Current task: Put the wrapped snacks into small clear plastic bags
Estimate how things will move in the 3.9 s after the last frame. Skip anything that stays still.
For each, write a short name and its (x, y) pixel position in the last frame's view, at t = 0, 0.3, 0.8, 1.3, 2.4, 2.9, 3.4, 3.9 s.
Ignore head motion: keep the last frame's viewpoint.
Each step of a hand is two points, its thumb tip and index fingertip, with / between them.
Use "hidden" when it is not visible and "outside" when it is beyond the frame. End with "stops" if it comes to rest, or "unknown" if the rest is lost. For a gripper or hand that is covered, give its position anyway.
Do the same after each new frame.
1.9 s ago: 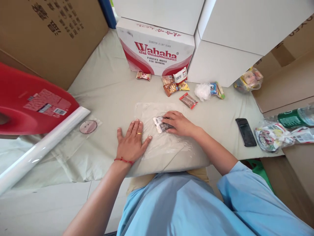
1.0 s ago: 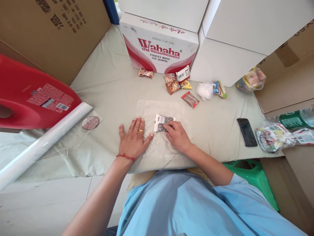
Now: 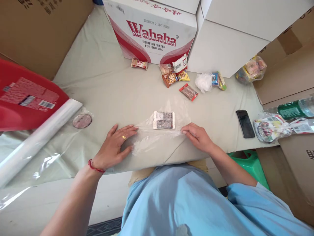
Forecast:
dark snack packet with white ends: (164, 121) (164, 121) (164, 121) (164, 121) (164, 119) (166, 119) (158, 116) (163, 117)
clear plastic sheet: (161, 128) (162, 118) (162, 116) (160, 114) (161, 111) (161, 111) (157, 114) (162, 118)
left hand: (131, 145)/(138, 134) (137, 125)/(140, 120) (132, 114)/(134, 117) (131, 113)/(134, 115) (158, 116)/(162, 112) (161, 120)/(165, 114) (158, 123)/(162, 123) (138, 112)/(133, 111)
right hand: (184, 132)/(180, 133) (180, 112)/(179, 114) (178, 104)/(170, 98) (160, 97)/(162, 100) (173, 105)/(173, 105) (165, 100)/(164, 99) (162, 122)/(156, 118) (156, 133)/(151, 124)

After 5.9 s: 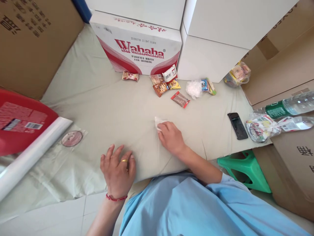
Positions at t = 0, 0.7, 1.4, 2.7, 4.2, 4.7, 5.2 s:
dark snack packet with white ends: (161, 125) (206, 99) stops
clear plastic sheet: (160, 123) (206, 99) stops
clear plastic sheet: hidden hidden hidden (192, 93) (166, 115) (171, 124) (166, 123)
left hand: (133, 157)/(134, 153) (134, 156)/(134, 152) (132, 154)/(131, 152) (134, 157)/(135, 155) (152, 104)/(152, 110) (162, 108)/(163, 116) (157, 105)/(157, 112)
right hand: (160, 130)/(157, 127) (212, 100)/(212, 98) (208, 104)/(204, 100) (205, 88)/(210, 91) (181, 124)/(181, 126) (186, 115)/(180, 116) (190, 117)/(190, 120)

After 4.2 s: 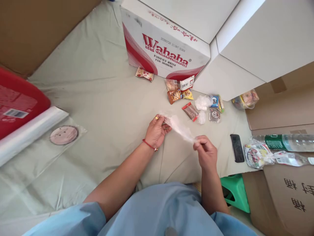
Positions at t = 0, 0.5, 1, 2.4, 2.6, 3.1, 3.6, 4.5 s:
clear plastic sheet: (180, 128) (184, 141) (178, 137) (176, 136) (183, 135) (189, 138) (191, 143) (190, 130)
left hand: (167, 115)/(164, 119) (179, 123)/(176, 129) (173, 117)/(169, 123) (169, 117)/(169, 123) (173, 118)/(174, 126) (184, 128)/(177, 129) (189, 140)/(185, 137) (182, 128)/(176, 122)
right hand: (194, 143)/(193, 144) (200, 134)/(191, 132) (201, 135)/(199, 137) (190, 134)/(190, 133) (200, 133)/(199, 133) (205, 133)/(204, 133) (214, 133)/(211, 131) (203, 137)/(200, 138)

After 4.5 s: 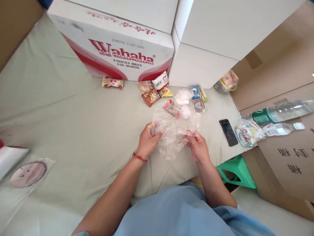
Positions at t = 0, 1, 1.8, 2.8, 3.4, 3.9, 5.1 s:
brown snack packet with red ends: (172, 109) (172, 109) (172, 109) (183, 111) (193, 136) (163, 147) (163, 149)
clear plastic sheet: (174, 130) (163, 139) (156, 142) (173, 139) (166, 142) (155, 144) (159, 141)
left hand: (164, 130)/(159, 125) (148, 142)/(151, 135) (130, 164)/(146, 142) (178, 155)/(178, 150) (146, 153)/(143, 161) (136, 163)/(137, 163) (140, 175)/(142, 174)
right hand: (187, 134)/(186, 135) (187, 132)/(188, 134) (189, 117)/(187, 118) (185, 113)/(185, 108) (196, 129)/(189, 129) (160, 141)/(156, 143) (175, 152)/(169, 147)

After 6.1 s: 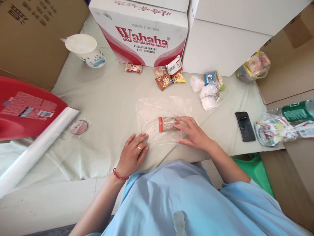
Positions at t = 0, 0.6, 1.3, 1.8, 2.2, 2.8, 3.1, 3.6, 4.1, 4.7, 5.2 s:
clear plastic sheet: (164, 119) (167, 121) (162, 130) (170, 132) (169, 134) (163, 124) (166, 124) (170, 122) (169, 123) (160, 122) (170, 119)
left hand: (145, 147)/(148, 147) (144, 137)/(146, 137) (156, 147)/(162, 144) (159, 137)/(170, 130) (154, 147)/(163, 140) (153, 140)/(156, 136) (150, 122)/(148, 127) (148, 124)/(149, 115) (170, 129)/(178, 125) (150, 125)/(146, 117) (168, 120)/(167, 119)
right hand: (175, 141)/(172, 127) (180, 103)/(180, 100) (171, 130)/(170, 132) (178, 152)/(173, 146) (184, 147)/(179, 148) (179, 116)/(176, 117) (180, 116)/(179, 118) (188, 116)/(190, 109) (189, 114)/(191, 117) (161, 131)/(159, 118) (164, 135)/(158, 126)

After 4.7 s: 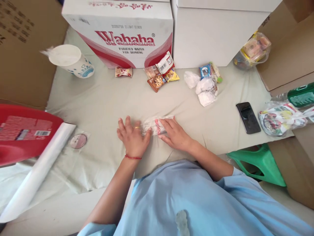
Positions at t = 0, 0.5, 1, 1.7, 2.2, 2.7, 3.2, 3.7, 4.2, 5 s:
brown snack packet with red ends: (164, 126) (168, 121) (166, 119) (182, 128) (230, 86) (227, 90) stops
clear plastic sheet: (158, 126) (168, 121) (166, 119) (182, 128) (230, 86) (227, 90) stops
white paper cup with blue pattern: (71, 61) (71, 61) (71, 61) (71, 61) (71, 61) (71, 61) (71, 61) (70, 60) (160, 119) (163, 125)
crumpled white plastic wad: (207, 92) (207, 92) (207, 92) (207, 92) (207, 92) (188, 83) (193, 84) (196, 85) stops
left hand: (148, 129)/(143, 122) (165, 123)/(165, 121) (175, 128)/(171, 118) (180, 123)/(179, 120) (159, 144)/(160, 143) (150, 154)/(154, 152) (127, 137)/(132, 133) (78, 61)/(78, 66) (150, 135)/(157, 131) (153, 144)/(160, 139)
right hand: (159, 135)/(156, 122) (164, 138)/(156, 130) (186, 124)/(183, 125) (185, 129)/(182, 123) (235, 84)/(233, 83) (194, 95)/(188, 90) (189, 86)/(187, 80) (190, 108)/(187, 108) (192, 107)/(190, 103) (157, 127)/(157, 124)

